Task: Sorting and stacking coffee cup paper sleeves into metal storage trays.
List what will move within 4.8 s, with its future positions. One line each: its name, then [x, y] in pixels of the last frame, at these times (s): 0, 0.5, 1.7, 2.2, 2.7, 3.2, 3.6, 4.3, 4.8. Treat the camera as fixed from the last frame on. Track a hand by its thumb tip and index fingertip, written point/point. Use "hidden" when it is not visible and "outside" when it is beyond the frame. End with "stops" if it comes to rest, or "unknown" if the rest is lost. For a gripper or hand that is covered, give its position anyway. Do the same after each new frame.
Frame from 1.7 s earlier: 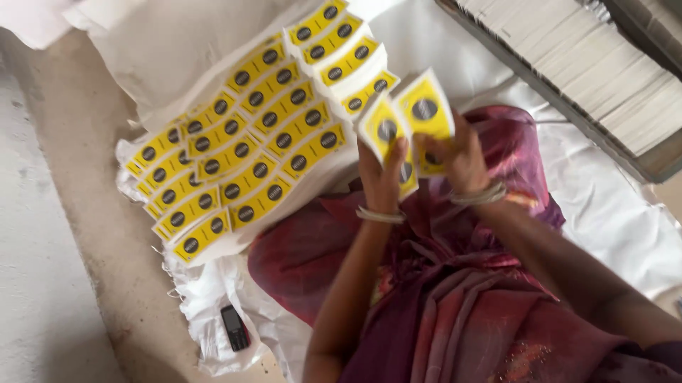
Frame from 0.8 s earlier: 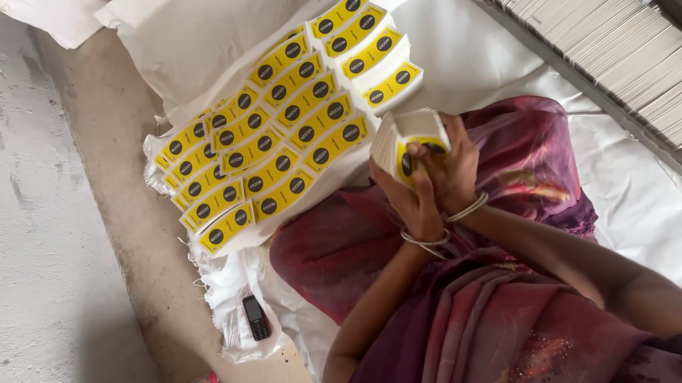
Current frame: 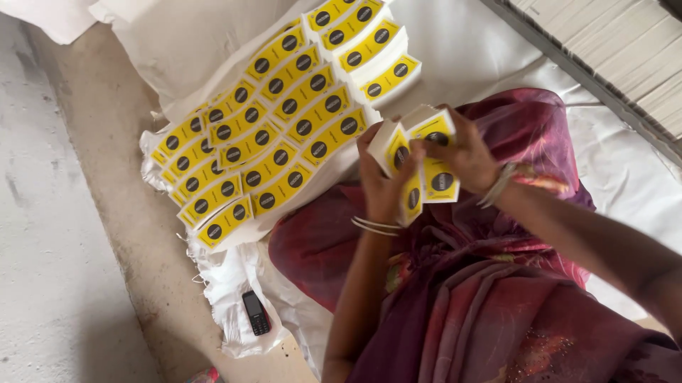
thick stack of yellow cup sleeves: [416, 162] [417, 163] [417, 179] [389, 174] [416, 135] [420, 104] [435, 100] [447, 80] [459, 83]
left hand: [409, 145]/[386, 125] [401, 148]/[386, 141] [375, 141]/[380, 123] [361, 144]/[362, 135] [378, 113]/[397, 106] [378, 122]/[388, 120] [393, 132]/[391, 120] [452, 84]/[428, 42] [440, 107]/[439, 63]
right hand: [415, 145]/[413, 126] [419, 146]/[426, 117] [412, 163]/[417, 132] [357, 157]/[359, 140] [401, 141]/[405, 104] [443, 122]/[412, 81] [458, 114]/[427, 81] [466, 108]/[449, 68] [503, 52]/[516, 39]

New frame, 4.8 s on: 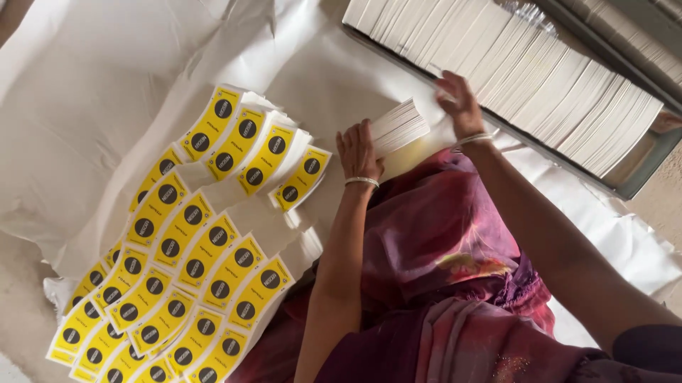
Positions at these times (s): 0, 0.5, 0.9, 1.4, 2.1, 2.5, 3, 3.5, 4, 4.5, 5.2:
thick stack of yellow cup sleeves: [394, 130] [391, 132] [384, 137] [392, 139] [385, 146] [387, 140] [395, 131] [385, 141] [400, 140] [409, 134] [396, 138]
left hand: [383, 158]/[365, 116] [388, 163]/[373, 109] [369, 161]/[366, 109] [393, 170]/[403, 107] [406, 157]/[355, 109] [387, 163]/[363, 104] [396, 152]/[373, 90] [356, 141]/[332, 131] [411, 171]/[388, 100] [395, 160]/[387, 118] [391, 160]/[384, 115]
right hand: [435, 99]/[443, 71] [418, 110]/[409, 97] [398, 156]/[383, 113] [396, 163]/[396, 111] [398, 158]/[369, 122] [416, 152]/[393, 110] [399, 160]/[398, 106] [410, 154]/[393, 112] [415, 159]/[395, 113] [437, 150]/[443, 101] [415, 157]/[394, 112]

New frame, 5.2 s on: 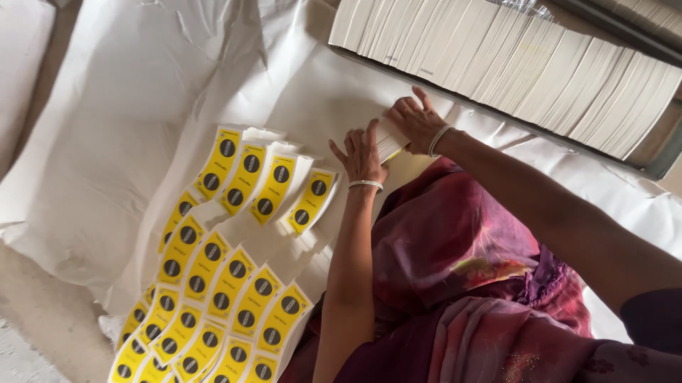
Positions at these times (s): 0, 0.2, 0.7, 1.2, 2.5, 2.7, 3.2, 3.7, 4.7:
thick stack of yellow cup sleeves: [390, 138] [396, 138] [512, 155] [555, 178] [552, 202] [569, 209] [630, 214] [674, 176] [632, 113]
left hand: [389, 162]/[372, 119] [378, 162]/[373, 110] [523, 190]/[505, 138] [550, 181]/[518, 155] [545, 195]/[546, 202] [571, 204]/[566, 209] [537, 221]/[532, 201] [533, 218]/[533, 205] [544, 221]/[545, 209]
right hand: [414, 154]/[385, 113] [419, 159]/[412, 110] [505, 200]/[519, 164] [561, 198]/[565, 186] [556, 211]/[571, 202] [573, 220]/[588, 210] [629, 236]/[653, 216] [660, 197]/outside [608, 119]/[669, 116]

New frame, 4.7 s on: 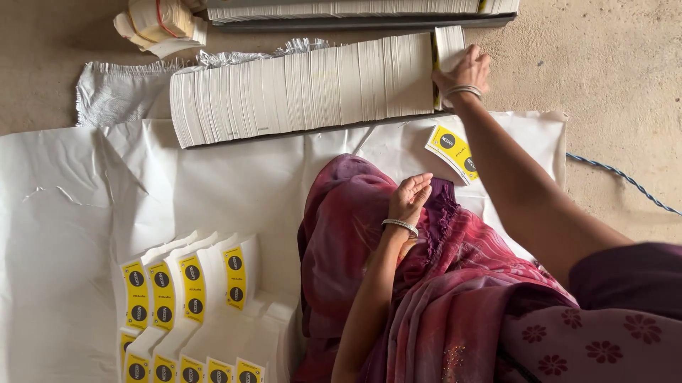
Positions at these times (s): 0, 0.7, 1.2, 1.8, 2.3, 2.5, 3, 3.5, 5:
thin stack of yellow cup sleeves: [455, 152] [455, 152] [455, 152] [455, 152] [455, 152] [455, 152] [455, 152] [508, 133] [139, 190]
long metal tray filled with sleeves: [318, 89] [318, 89] [318, 89] [325, 85] [347, 100] [367, 109] [405, 103] [379, 103] [361, 100]
left hand: [430, 187]/[428, 175] [429, 190]/[429, 178] [431, 190]/[431, 179] [420, 181]/[420, 167] [234, 138]/[210, 136] [211, 141]/[173, 144] [258, 133]/[217, 132] [259, 129]/[222, 123] [271, 122]/[233, 114]
right hand: [437, 75]/[476, 49] [429, 79]/[442, 44] [418, 108]/[417, 72] [445, 113]/[434, 80] [482, 86]/[504, 46] [531, 93]/[548, 75] [554, 87]/[562, 84] [527, 182]/[541, 145] [396, 114]/[386, 95]

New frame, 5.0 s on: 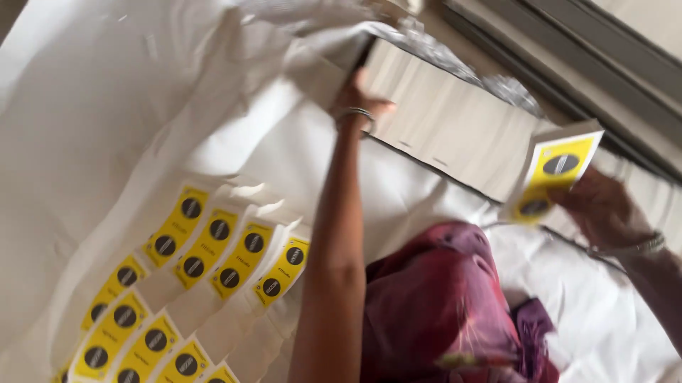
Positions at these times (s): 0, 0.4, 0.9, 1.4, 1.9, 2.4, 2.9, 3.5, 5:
thin stack of yellow cup sleeves: [552, 176] [370, 28] [274, 29] [263, 65] [285, 9] [273, 75] [261, 79] [267, 79] hidden
long metal tray filled with sleeves: [501, 154] [476, 143] [473, 138] [489, 135] [479, 125] [497, 130] stops
left hand: [393, 104]/[359, 67] [376, 100]/[342, 67] [364, 100]/[337, 78] [367, 98]/[336, 76] [359, 100]/[316, 68] [357, 95]/[321, 75] [300, 82]/[299, 83] [305, 98]/[294, 102] [338, 115]/[330, 97]
right hand: [550, 198]/[547, 175] [401, 32]/[394, 15] [312, 35]/[305, 18] [322, 57]/[308, 50] [326, 23]/[317, 11] [338, 49]/[321, 52] [340, 65]/[319, 61] [343, 54]/[325, 55] [320, 104]/[317, 92]

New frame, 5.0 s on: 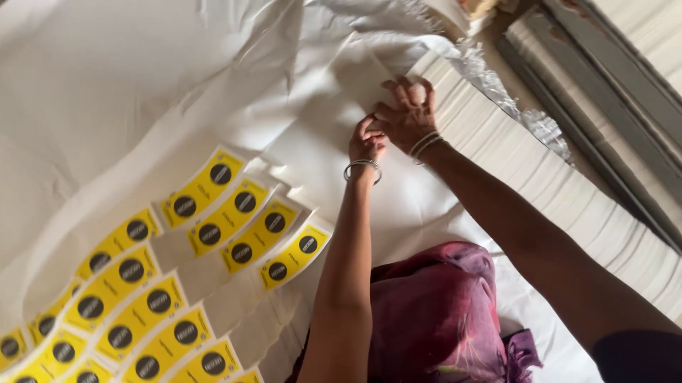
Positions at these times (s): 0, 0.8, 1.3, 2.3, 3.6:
long metal tray filled with sleeves: [543, 181] [543, 181] [543, 181] [511, 268] [530, 228]
left hand: [376, 136]/[374, 116] [373, 148]/[364, 117] [398, 157]/[380, 139] [434, 160]/[398, 126] outside
right hand: [377, 125]/[378, 111] [391, 149]/[401, 101] [441, 221]/[456, 181] [582, 330]/[568, 330] [470, 279]/[482, 256]

